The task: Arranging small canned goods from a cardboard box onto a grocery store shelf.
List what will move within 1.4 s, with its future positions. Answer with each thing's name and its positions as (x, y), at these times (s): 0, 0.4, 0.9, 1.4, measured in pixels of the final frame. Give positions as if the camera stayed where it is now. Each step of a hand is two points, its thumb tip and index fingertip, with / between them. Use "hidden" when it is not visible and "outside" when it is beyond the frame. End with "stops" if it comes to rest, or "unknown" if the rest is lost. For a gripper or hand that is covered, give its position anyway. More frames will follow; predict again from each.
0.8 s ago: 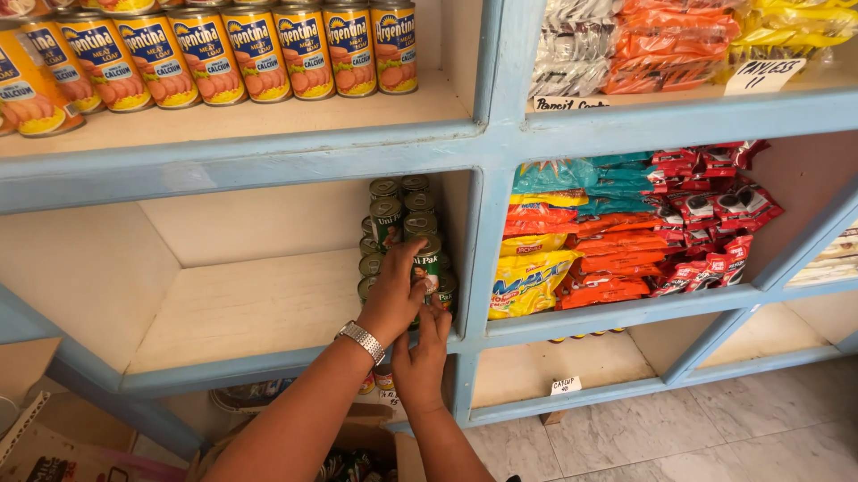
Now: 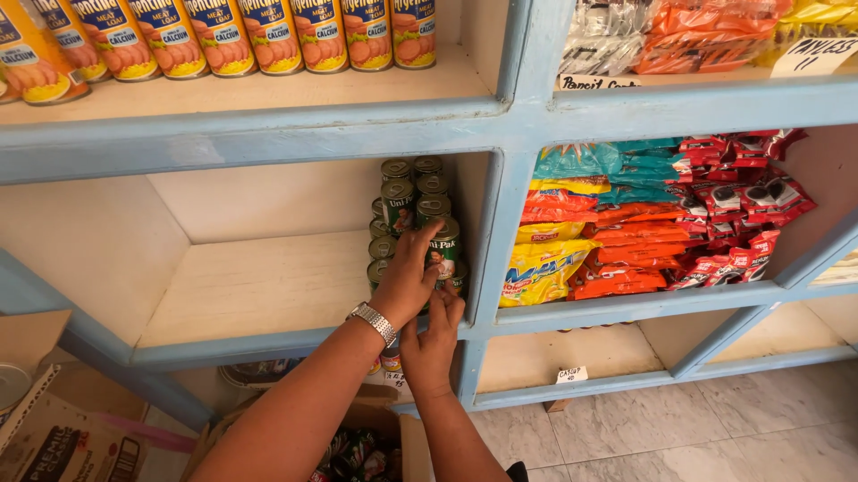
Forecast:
left hand: (437, 267)/(439, 221) (388, 292)/(382, 243) (276, 400)/(283, 381) (282, 428)/(290, 409)
right hand: (410, 311)/(426, 283) (406, 317)/(414, 292) (321, 404)/(318, 391) (333, 451)/(330, 433)

